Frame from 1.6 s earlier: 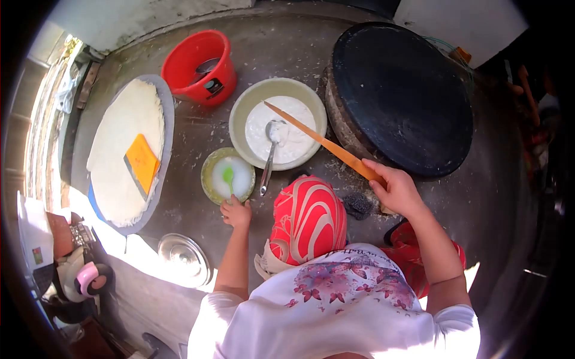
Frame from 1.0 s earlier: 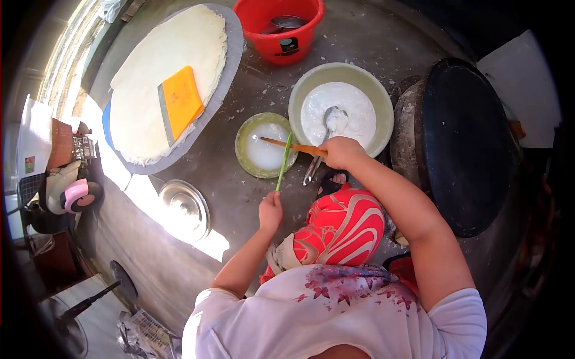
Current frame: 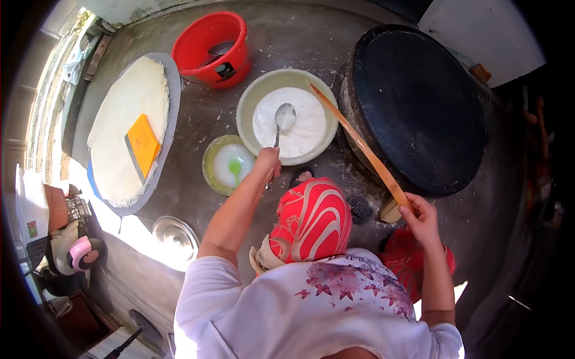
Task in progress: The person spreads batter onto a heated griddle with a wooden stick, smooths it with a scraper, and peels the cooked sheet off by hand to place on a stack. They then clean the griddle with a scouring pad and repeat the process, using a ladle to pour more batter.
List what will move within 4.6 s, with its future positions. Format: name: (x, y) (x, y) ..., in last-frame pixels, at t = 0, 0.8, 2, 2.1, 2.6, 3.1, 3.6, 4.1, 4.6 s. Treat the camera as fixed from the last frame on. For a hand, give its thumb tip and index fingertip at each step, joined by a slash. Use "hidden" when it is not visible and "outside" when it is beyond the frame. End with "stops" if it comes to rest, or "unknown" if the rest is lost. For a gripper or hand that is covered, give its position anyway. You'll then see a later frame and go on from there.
long wooden spreading stick: (362, 144) (372, 153) (385, 148) (386, 145) (390, 147) (388, 163) (409, 140) (432, 118) (417, 104)
metal ladle: (277, 141) (288, 139) (276, 147) (272, 141) (277, 134) (270, 154) (317, 62) (374, 82) (367, 83)
left hand: (277, 148)/(281, 155) (275, 153)/(271, 156) (264, 165)/(273, 168) (258, 168)/(268, 169) (266, 160)/(278, 160) (263, 175)/(272, 174) (302, 98)/(321, 95) (375, 99)/(380, 96) (371, 110)/(371, 101)
right hand: (400, 207)/(402, 195) (404, 212)/(408, 200) (410, 220)/(412, 214) (413, 219)/(413, 213) (421, 220)/(419, 211) (407, 230)/(409, 221) (421, 212)/(425, 195) (444, 175)/(451, 154) (434, 160)/(435, 141)

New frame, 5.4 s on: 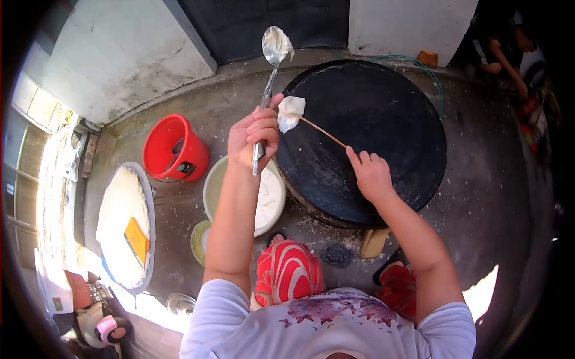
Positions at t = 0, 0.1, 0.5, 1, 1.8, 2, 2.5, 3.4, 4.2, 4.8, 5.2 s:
long wooden spreading stick: (332, 138) (327, 133) (313, 145) (342, 116) (334, 116) (361, 108) (358, 110) (388, 110) (393, 106) (436, 124) (426, 125)
metal ladle: (267, 95) (260, 99) (232, 143) (243, 210) (247, 212) (247, 213) (247, 213) (248, 213) (239, 212) (224, 210) (239, 210)
left hand: (258, 107)/(281, 96) (252, 117)/(274, 102) (225, 175)/(241, 153) (237, 225)/(249, 216) (244, 223)/(250, 218) (244, 225)/(250, 218) (245, 224)/(251, 218) (245, 224)/(252, 218) (236, 224)/(244, 217) (220, 225)/(232, 214) (234, 221)/(246, 212)
right hand: (362, 168)/(351, 150) (356, 172)/(351, 152) (348, 182)/(340, 162) (362, 150)/(360, 133) (360, 152)/(358, 133) (369, 142)/(372, 123) (374, 155)/(375, 133) (380, 154)/(397, 134) (391, 140)/(400, 124) (441, 153)/(442, 142) (433, 147)/(429, 140)

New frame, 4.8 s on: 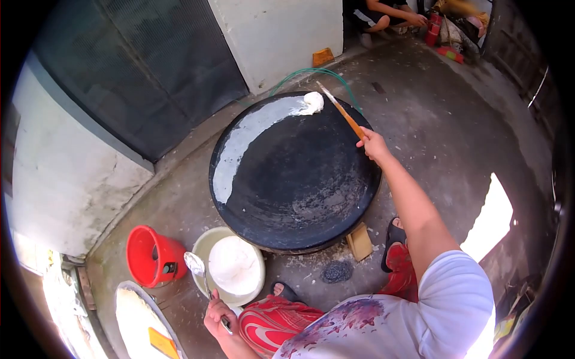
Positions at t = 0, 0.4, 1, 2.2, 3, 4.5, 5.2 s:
long wooden spreading stick: (346, 116) (336, 124) (334, 132) (306, 154) (276, 197) (247, 238) (259, 241)
metal ladle: (208, 289) (218, 283) (219, 283) (217, 286) (215, 290) (210, 302) (210, 306)
left hand: (211, 301)/(216, 289) (220, 294)/(224, 283) (223, 294)/(225, 284) (218, 296)/(224, 286) (217, 299)/(222, 289) (214, 312)/(217, 304) (212, 314)/(217, 306)
right hand: (364, 136)/(360, 126) (353, 138)/(347, 133) (349, 153)/(347, 146) (334, 169)/(330, 162) (301, 203)/(295, 197) (267, 269)/(257, 244) (271, 266)/(266, 243)

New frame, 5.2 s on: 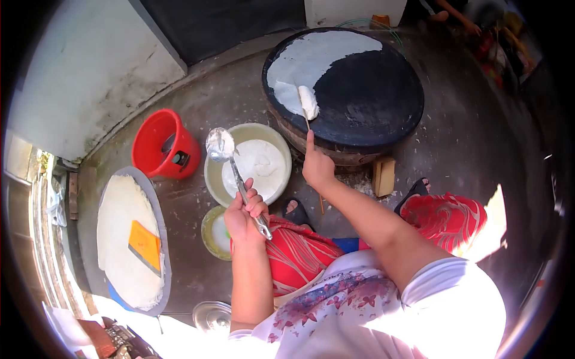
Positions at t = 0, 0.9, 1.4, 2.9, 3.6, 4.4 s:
long wooden spreading stick: (308, 127) (351, 145) (362, 141) (418, 107) (420, 82) (412, 64)
metal ladle: (239, 180) (243, 178) (249, 176) (263, 158) (265, 147) (280, 134)
left hand: (237, 192)/(248, 180) (240, 187)/(252, 178) (244, 183)/(256, 175) (260, 164)/(267, 156) (262, 154)/(271, 147) (277, 143)/(286, 135)
right hand: (311, 160)/(315, 132) (348, 184)/(357, 154) (374, 179)/(373, 152) (427, 132)/(427, 114) (432, 96)/(425, 84) (423, 76)/(415, 65)

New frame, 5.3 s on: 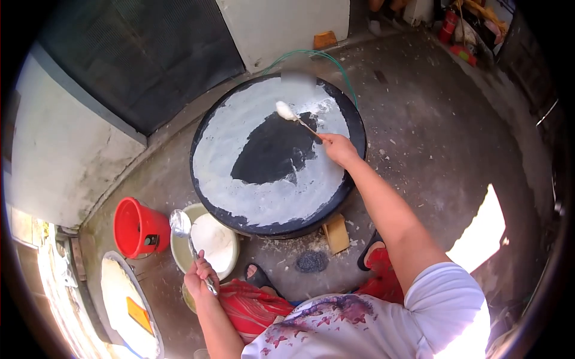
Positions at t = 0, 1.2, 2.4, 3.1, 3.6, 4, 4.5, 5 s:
long wooden spreading stick: (313, 131) (287, 158) (268, 203) (297, 186) (349, 150) (352, 155) (309, 188) (290, 208)
metal ladle: (194, 252) (189, 263) stops
left hand: (195, 261)/(200, 252) (188, 270)/(195, 262) stops
right hand: (327, 140)/(323, 136) (313, 169)/(308, 164) (300, 224)/(288, 211) (323, 215)/(316, 196) (361, 169)/(357, 157) (362, 170)/(358, 164) (325, 199)/(321, 190) (312, 217)/(307, 209)

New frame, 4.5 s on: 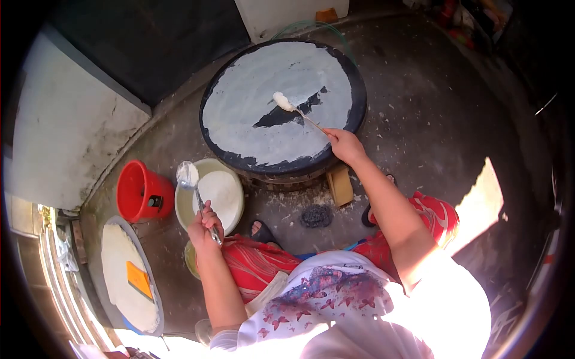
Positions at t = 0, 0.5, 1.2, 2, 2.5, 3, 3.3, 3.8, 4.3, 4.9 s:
long wooden spreading stick: (316, 127) (300, 140) (289, 164) (351, 127) (341, 132) (330, 154) (315, 157) (313, 139) (345, 156) (315, 144)
metal ladle: (200, 203) (197, 205) (198, 208) (202, 207) (207, 199) (255, 192) (264, 182) (256, 179) (180, 222) (212, 224)
left hand: (199, 210)/(207, 200) (197, 212)/(204, 204) (199, 213)/(206, 206) (199, 213)/(208, 205) (201, 211)/(214, 201) (249, 205)/(262, 200) (265, 191)/(273, 195) (247, 188)/(264, 178) (174, 230)/(187, 223) (183, 216)/(184, 215)
right hand: (331, 136)/(327, 130) (320, 147)/(315, 142) (320, 189)/(311, 169) (363, 145)/(360, 134) (359, 152)/(354, 144) (349, 171)/(343, 162) (336, 181)/(332, 169) (336, 171)/(332, 159) (338, 178)/(336, 170) (339, 192)/(340, 165)

